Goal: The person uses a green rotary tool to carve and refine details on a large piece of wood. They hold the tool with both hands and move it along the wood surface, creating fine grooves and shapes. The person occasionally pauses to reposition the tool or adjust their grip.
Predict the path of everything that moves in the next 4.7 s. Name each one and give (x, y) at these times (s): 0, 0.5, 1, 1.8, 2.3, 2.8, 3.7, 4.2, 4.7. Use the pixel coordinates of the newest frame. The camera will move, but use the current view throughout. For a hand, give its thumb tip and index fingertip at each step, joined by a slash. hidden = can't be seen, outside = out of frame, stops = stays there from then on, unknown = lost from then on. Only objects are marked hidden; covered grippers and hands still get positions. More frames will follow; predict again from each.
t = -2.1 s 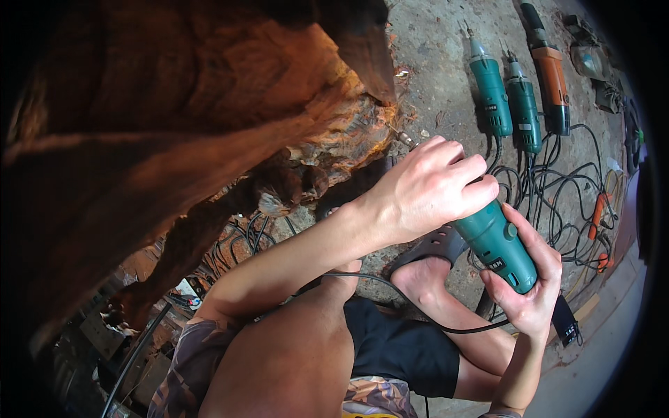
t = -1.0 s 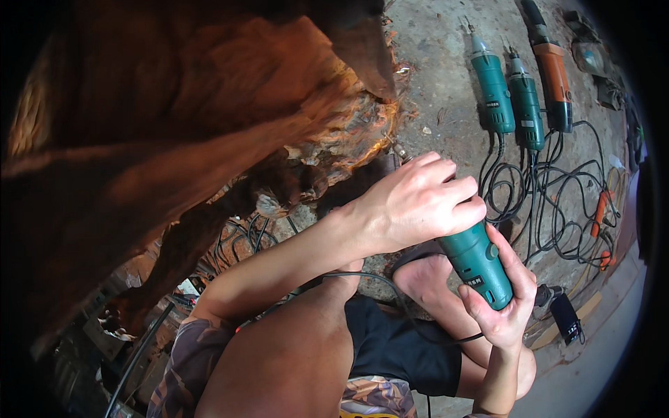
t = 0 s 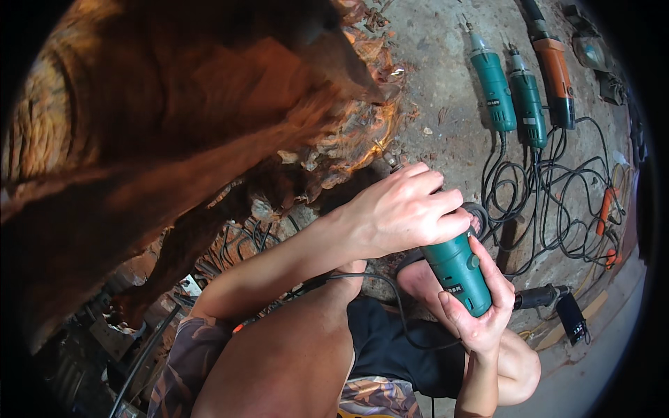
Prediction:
green rotary tool: (444, 245) (441, 242) (441, 243) (435, 237) (433, 236) (430, 243) (426, 245) stops
left hand: (434, 229)/(450, 217) (433, 227)/(449, 217) (434, 226)/(448, 217) (428, 221)/(445, 212) (429, 221)/(445, 209) (423, 227)/(441, 217) (420, 229)/(437, 218) stops
right hand: (442, 295)/(472, 237) (438, 292)/(469, 236) (434, 293)/(469, 237) (433, 291)/(467, 232) (432, 290)/(466, 230) (428, 297)/(461, 238) (423, 296)/(456, 239) stops

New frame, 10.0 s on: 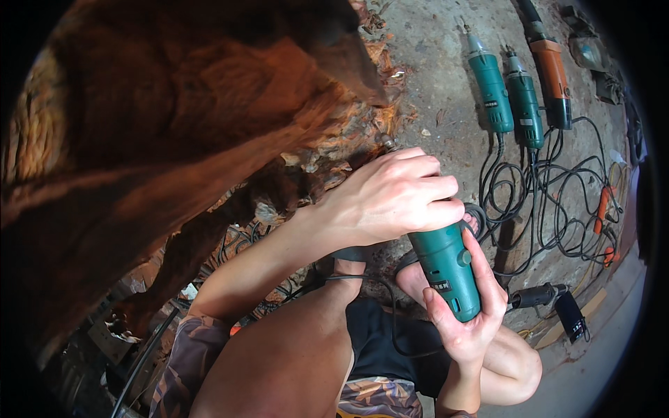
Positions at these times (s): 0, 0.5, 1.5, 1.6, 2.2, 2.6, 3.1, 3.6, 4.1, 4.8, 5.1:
green rotary tool: (433, 236) (434, 228) (436, 226) (436, 227) (436, 230) (442, 246) (442, 242) (437, 241) (439, 244) (437, 249) (434, 249)
left hand: (424, 222)/(447, 207) (426, 215)/(442, 201) (425, 213)/(442, 200) (425, 213)/(443, 200) (428, 217)/(443, 205) (440, 229)/(456, 220) (434, 228)/(453, 217) (432, 228)/(448, 217) (434, 229)/(449, 217) (432, 234)/(448, 223) (430, 234)/(446, 223)
right hand: (428, 292)/(466, 232) (437, 283)/(468, 218) (441, 280)/(469, 217) (441, 281)/(468, 219) (438, 285)/(467, 225) (437, 299)/(472, 245) (438, 293)/(470, 238) (436, 296)/(468, 237) (438, 297)/(469, 240) (434, 302)/(465, 247) (432, 303)/(464, 246)

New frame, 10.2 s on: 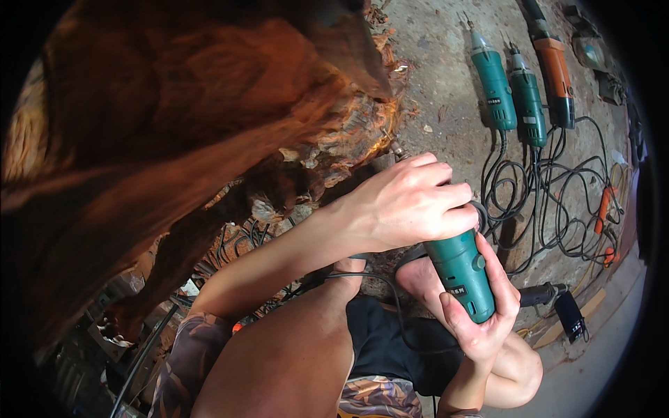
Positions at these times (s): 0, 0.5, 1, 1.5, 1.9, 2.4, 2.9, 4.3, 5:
green rotary tool: (448, 240) (448, 246) (439, 246) (433, 241) (435, 243) (434, 246) (434, 249) (190, 206) (211, 194)
left hand: (440, 226)/(458, 214) (442, 229)/(458, 217) (435, 229)/(451, 218) (426, 224)/(442, 214) (430, 228)/(446, 216) (428, 231)/(445, 219) (423, 235)/(443, 221) (192, 165)/(200, 160) (194, 184)/(208, 170)
right hand: (446, 295)/(478, 235) (446, 300)/(479, 238) (440, 301)/(471, 241) (434, 298)/(463, 236) (436, 301)/(466, 239) (434, 302)/(464, 243) (432, 305)/(461, 247) (478, 326)/(505, 279) (527, 133)/(545, 120)

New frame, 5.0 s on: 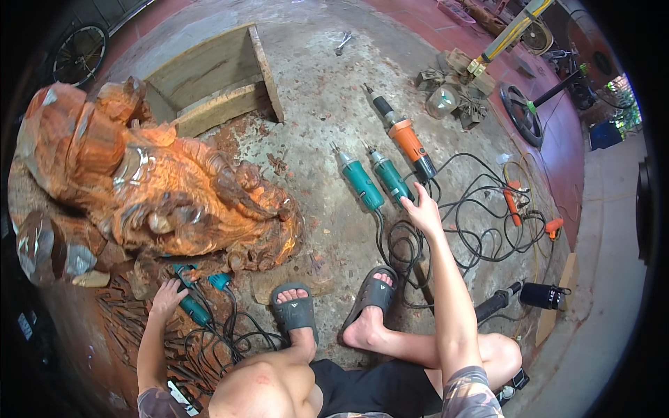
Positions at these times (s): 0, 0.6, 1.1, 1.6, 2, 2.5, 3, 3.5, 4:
green rotary tool: (190, 305) (192, 288) hidden hidden hidden hidden hidden hidden hidden
dark green rotary tool with white sticker: (389, 176) (405, 242) (330, 317) (313, 304) stops
left hand: (173, 302)/(184, 291) (332, 304)/(360, 294) (334, 309)/(339, 299) (319, 299)/(328, 289) stops
right hand: (402, 200)/(417, 182) (421, 270)/(423, 248) (374, 380)/(373, 326) (311, 360)/(337, 324) (312, 354)/(338, 320) (313, 355)/(339, 318) (317, 352)/(341, 316) (323, 355)/(345, 307) (316, 353)/(341, 315)

